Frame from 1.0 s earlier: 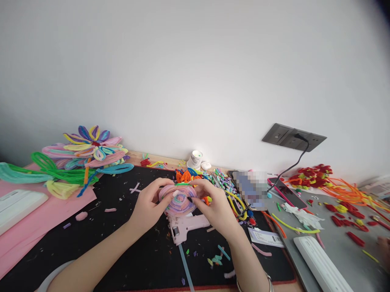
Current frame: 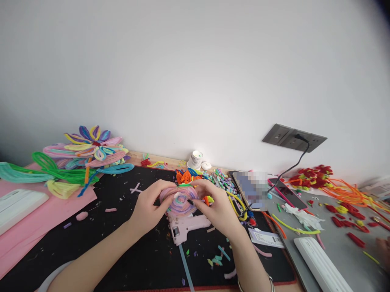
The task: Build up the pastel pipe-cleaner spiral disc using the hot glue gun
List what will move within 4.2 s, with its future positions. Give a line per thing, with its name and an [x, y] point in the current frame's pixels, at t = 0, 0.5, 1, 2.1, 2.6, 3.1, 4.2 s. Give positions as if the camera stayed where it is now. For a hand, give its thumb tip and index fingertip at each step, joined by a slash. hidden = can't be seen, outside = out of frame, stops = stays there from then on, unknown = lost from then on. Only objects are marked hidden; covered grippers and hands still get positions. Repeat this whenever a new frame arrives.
pastel pipe-cleaner spiral disc: [179, 200] [185, 209] [187, 212] [188, 212] [188, 210] [185, 206] [180, 201]
left hand: [174, 192]/[176, 189] [176, 206]/[187, 205] [178, 211]/[190, 210] [178, 210]/[188, 209] [178, 210]/[188, 209] [175, 200]/[184, 198] [173, 190]/[176, 184]
right hand: [194, 199]/[189, 187] [203, 195]/[197, 199] [201, 201]/[197, 205] [202, 201]/[198, 204] [205, 196]/[201, 201] [228, 183]/[223, 184] [227, 181]/[225, 180]

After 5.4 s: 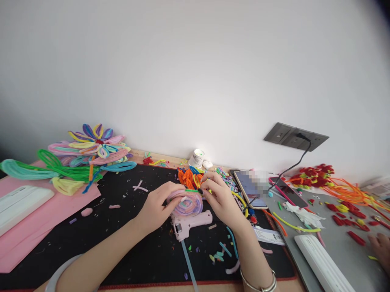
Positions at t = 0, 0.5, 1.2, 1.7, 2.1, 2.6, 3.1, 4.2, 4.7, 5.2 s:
right hand: [204, 189]/[201, 195] [205, 188]/[204, 196] [193, 196]/[187, 185] [194, 195]/[192, 184] [195, 194]/[192, 185] stops

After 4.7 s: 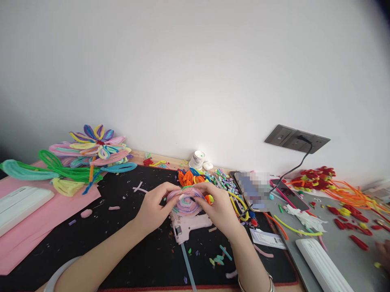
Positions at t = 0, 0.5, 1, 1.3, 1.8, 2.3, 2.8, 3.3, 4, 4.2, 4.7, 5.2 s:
pastel pipe-cleaner spiral disc: [185, 201] [186, 201] [184, 201] [182, 197] [181, 196] [181, 196] [181, 195] [183, 195] [180, 188] stops
short pastel pipe-cleaner piece: hidden hidden hidden hidden hidden hidden hidden [216, 168] [217, 179] [220, 182] [219, 183] [223, 180]
left hand: [178, 195]/[180, 192] [178, 195]/[178, 194] [180, 193]/[181, 183] [177, 190]/[177, 181] [176, 189]/[176, 179] [176, 189]/[175, 179] [176, 189]/[176, 180] [176, 189]/[179, 182] [174, 183]/[170, 174] stops
right hand: [195, 197]/[191, 190] [195, 197]/[191, 189] [204, 192]/[201, 178] [235, 175]/[237, 179] [233, 178]/[227, 171] [224, 172]/[215, 168] [211, 172]/[206, 173] [223, 171]/[217, 169] [216, 179]/[220, 186] [221, 176]/[227, 184] [220, 181]/[220, 180] [218, 183]/[221, 181]

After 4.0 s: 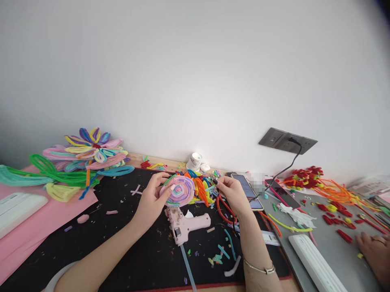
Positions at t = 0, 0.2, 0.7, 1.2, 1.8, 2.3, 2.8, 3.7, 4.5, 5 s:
pastel pipe-cleaner spiral disc: [179, 191] [178, 190] [178, 192] [178, 191] [179, 191] [178, 192] [179, 192] [181, 195] [184, 198] [184, 196]
left hand: [173, 185]/[169, 177] [174, 186]/[169, 177] [174, 186]/[169, 176] [175, 186]/[169, 176] [175, 186]/[169, 177] [175, 186]/[169, 177] [175, 186]/[169, 177] [175, 190]/[174, 180] [176, 196]/[179, 187] [175, 196]/[179, 188]
right hand: [214, 181]/[217, 187] [218, 178]/[224, 185] [217, 182]/[218, 181] [216, 184]/[219, 182] [219, 180]/[214, 184] [217, 181]/[212, 179] [217, 180]/[214, 183] [215, 181]/[218, 185] [216, 182]/[220, 187] [214, 188]/[211, 184]

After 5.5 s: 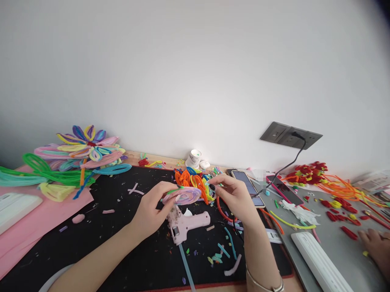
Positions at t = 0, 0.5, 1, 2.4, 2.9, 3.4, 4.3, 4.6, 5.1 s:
pastel pipe-cleaner spiral disc: [182, 195] [184, 198] [183, 200] [181, 195] [173, 184] [167, 179] [175, 190] stops
pink hot glue gun: [184, 224] [184, 224] [184, 224] [184, 224] [181, 223] [192, 214] [216, 194] stops
short pastel pipe-cleaner piece: [211, 187] [195, 189] [191, 191] [207, 178] hidden hidden hidden hidden hidden
left hand: [173, 196]/[178, 190] [175, 198]/[182, 193] [176, 198]/[182, 193] [174, 193]/[176, 185] [165, 182]/[164, 175] [160, 178]/[160, 172] [168, 188]/[177, 185] [167, 187]/[176, 184] [167, 186]/[174, 183]
right hand: [215, 187]/[209, 185] [201, 188]/[195, 191] [197, 189]/[189, 192] [214, 182]/[206, 181] [199, 228]/[186, 211] unknown

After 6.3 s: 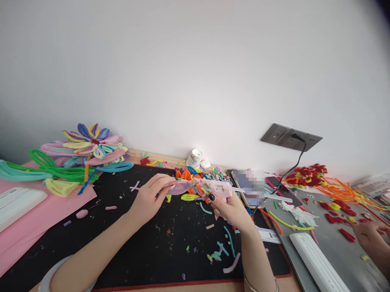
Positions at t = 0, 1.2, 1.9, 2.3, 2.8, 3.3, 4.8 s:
pastel pipe-cleaner spiral disc: [177, 187] [177, 188] [176, 187] [175, 186] [175, 186] [162, 173] [176, 188]
pink hot glue gun: [218, 191] [219, 191] [221, 190] [221, 190] [219, 190] [191, 210] [189, 219]
left hand: [168, 184]/[176, 182] [169, 186]/[178, 183] [168, 184]/[176, 181] [167, 183]/[174, 180] [166, 182]/[172, 180] [156, 167]/[151, 163] [173, 183]/[170, 176]
right hand: [211, 195]/[205, 191] [211, 195]/[207, 194] [212, 193]/[211, 192] [212, 193]/[211, 193] [212, 193]/[212, 197] [197, 222]/[195, 209] [210, 199]/[208, 199]

